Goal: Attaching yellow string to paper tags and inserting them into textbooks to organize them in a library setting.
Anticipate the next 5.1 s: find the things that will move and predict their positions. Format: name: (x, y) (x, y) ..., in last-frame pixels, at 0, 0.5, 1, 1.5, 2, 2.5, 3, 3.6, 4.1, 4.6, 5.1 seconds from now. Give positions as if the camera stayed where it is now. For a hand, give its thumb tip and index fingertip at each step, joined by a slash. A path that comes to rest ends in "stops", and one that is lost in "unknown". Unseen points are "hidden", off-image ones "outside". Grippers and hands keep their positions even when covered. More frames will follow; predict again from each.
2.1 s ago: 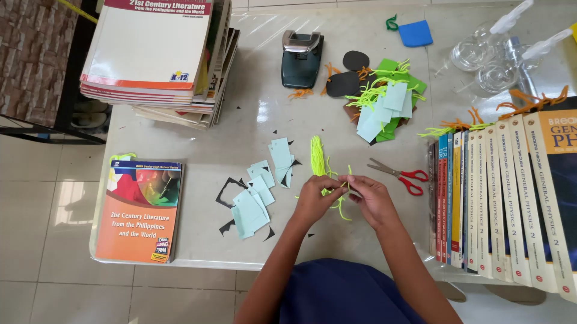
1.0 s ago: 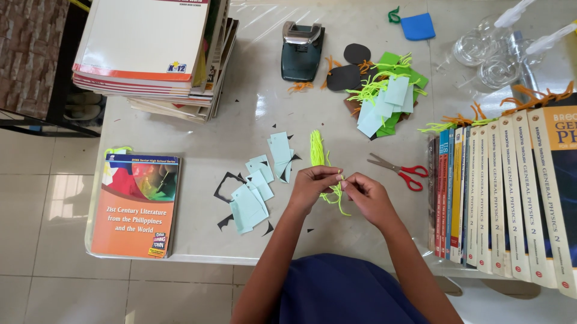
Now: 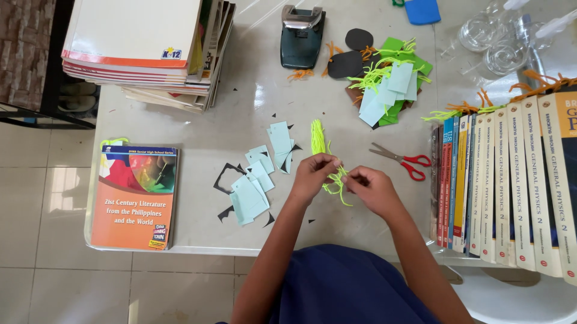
light blue paper tag: (250, 198) (250, 198) (250, 198) (250, 198) (250, 198) (253, 198) (257, 197) (273, 191) (282, 190) stops
neon yellow string piece: (342, 172) (338, 168) (332, 164) (329, 173) (315, 176) (285, 184) (280, 191) (285, 183) (292, 178) (291, 178) (302, 185)
left hand: (339, 163)/(340, 163) (338, 164)/(338, 163) (330, 165)/(329, 161) (325, 180)/(328, 165) (308, 179)/(305, 177) (267, 186)/(263, 188) (254, 201)/(239, 188) (272, 189)/(266, 181) (279, 192)/(274, 185) (277, 192)/(274, 179) (276, 196)/(276, 178)
right hand: (346, 179)/(346, 182) (355, 168)/(347, 156) (340, 167)/(337, 171) (339, 172)/(337, 175) (320, 178)/(316, 178) (281, 186)/(280, 186) (273, 195)/(274, 193) (279, 183)/(282, 182) (287, 178)/(291, 174) (286, 181)/(290, 177) (293, 175)/(298, 171)

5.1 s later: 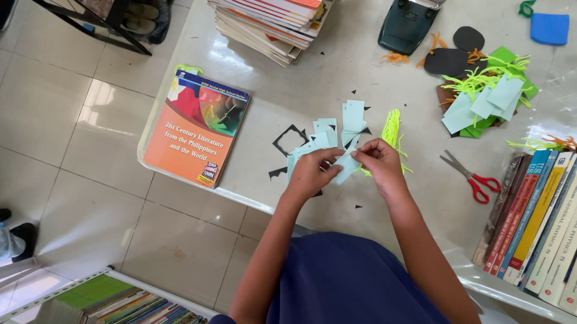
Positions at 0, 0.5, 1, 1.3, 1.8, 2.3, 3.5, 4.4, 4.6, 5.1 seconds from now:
light blue paper tag: (344, 167) (344, 170) (355, 173) (352, 171) (355, 175) (358, 176) (351, 179) (363, 169) (368, 170) hidden
neon yellow string piece: (362, 166) (362, 169) (369, 174) (365, 160) (369, 162) (366, 162) (355, 156) (371, 147) (375, 149) (386, 143)
left hand: (337, 168)/(342, 151) (347, 159)/(351, 153) (354, 153)/(355, 152) (350, 146)/(351, 147) (352, 153)/(354, 161) (353, 155)/(357, 161) (352, 144)/(353, 150) (375, 154)/(370, 152) (373, 152)/(372, 149) (384, 143)/(383, 146)
right hand: (356, 153)/(363, 151) (362, 155)/(369, 148) (367, 155)/(364, 149) (369, 156)/(368, 154) (367, 160)/(368, 155) (368, 160)/(368, 155) (365, 170)/(366, 166) (381, 155)/(380, 151) (390, 150)/(391, 143) (394, 146)/(399, 139)

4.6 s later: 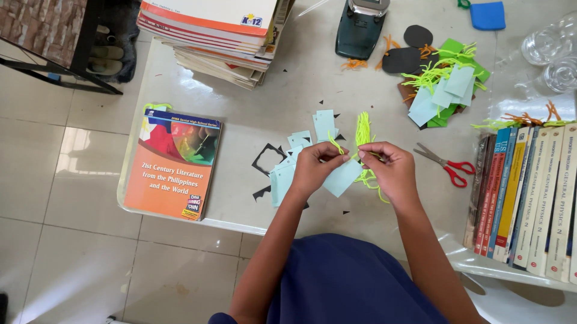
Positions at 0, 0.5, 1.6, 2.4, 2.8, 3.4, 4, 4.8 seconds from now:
light blue paper tag: (342, 177) hidden hidden (362, 165) (374, 163) (354, 158) (361, 162) (358, 168)
neon yellow string piece: (347, 155) (356, 148) (363, 134) (372, 148) (371, 146) (364, 137) (357, 140) (356, 144)
left hand: (346, 158)/(344, 155) (353, 149)/(353, 152) (360, 132)/(361, 128) (369, 149)/(370, 146) (367, 156)/(364, 154) (362, 141)/(357, 142) (354, 134)/(354, 139) (353, 138)/(355, 141)
right hand: (361, 154)/(361, 148) (364, 150)/(367, 143) (372, 146)/(373, 138) (376, 149)/(372, 137) (393, 136)/(384, 120) (374, 143)/(376, 136) (362, 151)/(360, 142) (364, 149)/(361, 142)

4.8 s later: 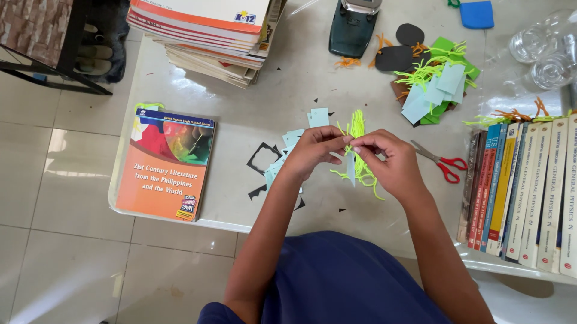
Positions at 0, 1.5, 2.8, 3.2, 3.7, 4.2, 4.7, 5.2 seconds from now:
light blue paper tag: (351, 167) (345, 165) (348, 173) (352, 171) (349, 172) (345, 157) (355, 158) (350, 162)
neon yellow string piece: (349, 143) (349, 145) (353, 146) (351, 144) (353, 147) (357, 142) (363, 140) (357, 143)
right hand: (356, 149)/(354, 141) (355, 154)/(357, 145) (357, 155)/(357, 146) (360, 150)/(357, 144) (363, 148)/(366, 146) (379, 141)/(379, 144) (356, 153)/(363, 141) (365, 146)/(362, 142)

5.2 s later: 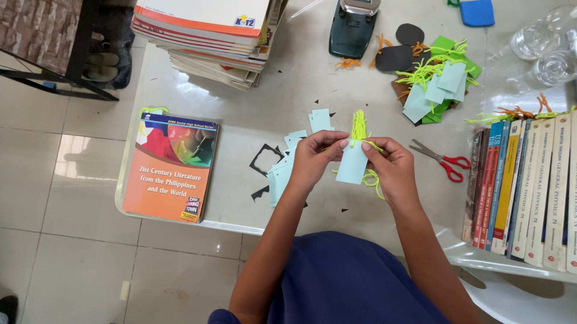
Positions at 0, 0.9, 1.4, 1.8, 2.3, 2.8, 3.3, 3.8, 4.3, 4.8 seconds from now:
light blue paper tag: (352, 162) (351, 171) (347, 172) (343, 171) (349, 168) (343, 169) (345, 170) (342, 172) (343, 165) (354, 161)
neon yellow string piece: (359, 142) (358, 145) (352, 150) (352, 149) (354, 147) (353, 149) (350, 150) (342, 150) (347, 147) (355, 139)
left hand: (343, 140)/(347, 135) (346, 149)/(346, 135) (348, 155)/(350, 147) (347, 149)/(349, 145) (343, 147)/(348, 139) (345, 148)/(343, 149) (347, 149)/(345, 152) (349, 153)/(350, 149) (341, 143)/(342, 147) (346, 140)/(345, 147)
right hand: (367, 145)/(364, 141) (361, 149)/(361, 144) (358, 153)/(362, 142) (357, 154)/(356, 146) (366, 148)/(366, 145) (361, 152)/(361, 149) (357, 156)/(357, 152) (355, 158)/(352, 152) (360, 156)/(358, 154) (359, 161)/(365, 151)

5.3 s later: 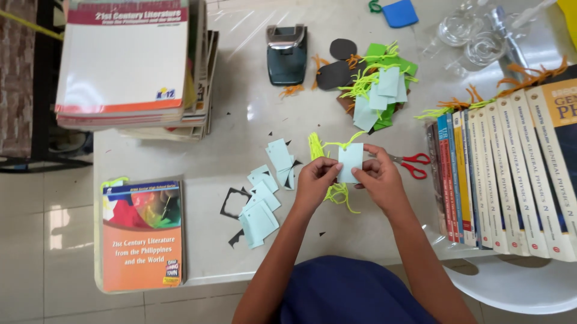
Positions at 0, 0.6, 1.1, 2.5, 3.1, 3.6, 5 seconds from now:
light blue paper tag: (350, 163) (367, 128) (362, 110) (358, 126) stops
neon yellow string piece: (344, 144) (357, 110) (353, 91) (351, 102) (351, 102) (351, 102) hidden
left hand: (340, 166)/(339, 167) (362, 135)/(361, 131) (356, 114)/(355, 110) (299, 169)/(283, 149) (240, 216)/(219, 204) (186, 201)/(159, 187) (127, 117)/(74, 112)
right hand: (354, 170)/(361, 148) (379, 136)/(388, 128) (373, 115)/(380, 106) (356, 152)/(365, 136) (286, 187)/(289, 169) (224, 176)/(225, 156) (170, 104)/(196, 63)

